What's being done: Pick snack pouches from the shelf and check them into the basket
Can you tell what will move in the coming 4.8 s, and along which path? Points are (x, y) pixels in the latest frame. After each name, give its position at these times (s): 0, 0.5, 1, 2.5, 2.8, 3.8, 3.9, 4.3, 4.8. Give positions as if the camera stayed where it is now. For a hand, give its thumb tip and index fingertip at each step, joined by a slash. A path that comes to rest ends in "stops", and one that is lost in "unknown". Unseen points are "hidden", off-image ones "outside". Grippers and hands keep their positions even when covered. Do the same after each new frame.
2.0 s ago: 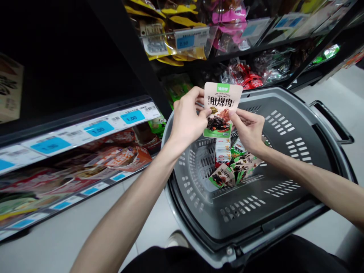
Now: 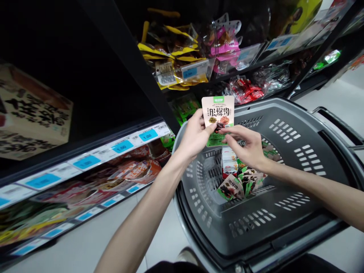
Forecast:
left hand: (217, 125)/(216, 114) (215, 123)/(214, 111) (214, 123)/(213, 111) (216, 124)/(215, 112) (218, 126)/(219, 111) (218, 121)/(223, 115) stops
right hand: (229, 136)/(221, 133) (218, 228)/(244, 237) (228, 223)/(247, 238) (234, 120)/(241, 117) (234, 116)/(227, 122) (230, 123)/(227, 121) stops

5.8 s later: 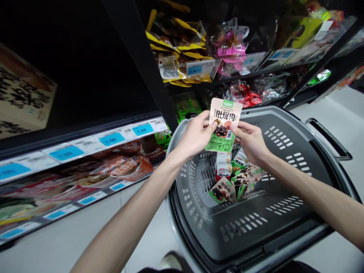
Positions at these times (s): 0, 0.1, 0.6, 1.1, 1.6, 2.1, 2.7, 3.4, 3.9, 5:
left hand: (219, 124)/(221, 118) (217, 124)/(219, 116) (213, 124)/(217, 121) (217, 126)/(220, 124) (230, 130)/(223, 120) (217, 126)/(219, 115) (217, 122)/(222, 115) (217, 122)/(222, 115) (218, 123)/(223, 115) (228, 121)/(225, 116)
right hand: (230, 126)/(227, 124) (231, 125)/(229, 123) (232, 124)/(230, 123) (232, 123)/(230, 123) (230, 127)/(230, 126) (230, 126)/(232, 122) (227, 127)/(226, 133) (227, 128)/(226, 133) (227, 128)/(227, 133) (230, 132)/(230, 129)

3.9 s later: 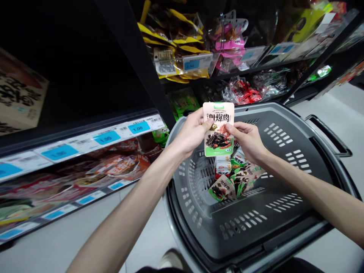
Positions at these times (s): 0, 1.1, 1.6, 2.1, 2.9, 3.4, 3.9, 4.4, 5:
beige and green snack pouch: (222, 189) (222, 189) (222, 189) (222, 189) (222, 189) (222, 189) (222, 189) (222, 189) (212, 188)
left hand: (217, 120)/(222, 112) (226, 117)/(224, 113) (189, 95)/(204, 99) (202, 101)/(213, 108) (207, 106)/(217, 112) (209, 109)/(217, 109) unknown

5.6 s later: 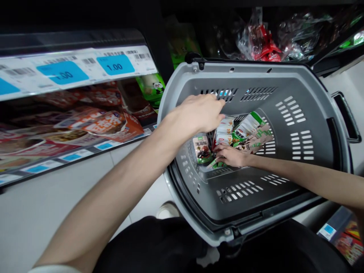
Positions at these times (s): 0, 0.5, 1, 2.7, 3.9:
beige and green snack pouch: (202, 149) hidden hidden (230, 104) (250, 77)
left hand: (223, 115)/(221, 109) (222, 114)/(220, 110) (220, 112)/(219, 108) (244, 96)/(238, 75) (242, 71)/(244, 73)

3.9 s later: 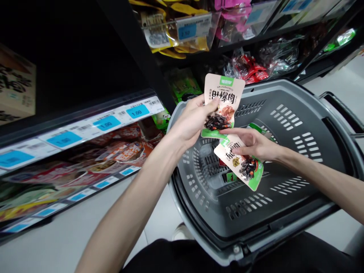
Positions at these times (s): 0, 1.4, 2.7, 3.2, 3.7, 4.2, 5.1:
beige and green snack pouch: (240, 161) (252, 117) stops
left hand: (223, 98)/(226, 99) (217, 97)/(222, 97) (215, 94)/(222, 94) (206, 80)/(221, 91) (204, 80)/(221, 91) (205, 80)/(221, 90) (208, 81)/(221, 89)
right hand: (232, 154)/(219, 133) (256, 105)/(256, 100) stops

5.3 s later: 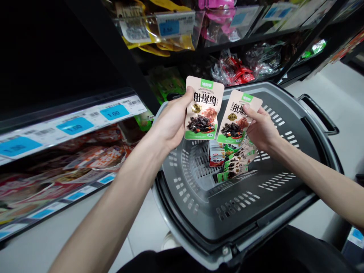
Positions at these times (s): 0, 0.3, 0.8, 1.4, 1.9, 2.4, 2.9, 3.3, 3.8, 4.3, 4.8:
beige and green snack pouch: (204, 108) (204, 109) (204, 109) (203, 110) (203, 109) (205, 112) (211, 126) (214, 112) (199, 101) (184, 89) (186, 91)
beige and green snack pouch: (239, 119) (239, 119) (239, 119) (239, 119) (238, 119) (232, 138) (229, 139) (229, 141) (230, 145) (230, 149) (229, 149)
left hand: (193, 81)/(208, 90) (192, 80)/(208, 90) (191, 81)/(207, 89) (192, 81)/(207, 90) (191, 81)/(208, 91) (198, 83)/(210, 98) (214, 116)/(207, 93) (212, 124)/(216, 107) (192, 73)/(212, 81) (148, 42)/(198, 46) (152, 42)/(200, 56)
right hand: (244, 106)/(242, 101) (245, 105)/(242, 101) (244, 105)/(240, 100) (244, 106)/(242, 101) (242, 106)/(240, 101) (231, 124)/(231, 121) (227, 126)/(226, 126) (228, 127)/(227, 128) (228, 129)/(224, 127) (226, 133)/(223, 134) (225, 133)/(223, 134)

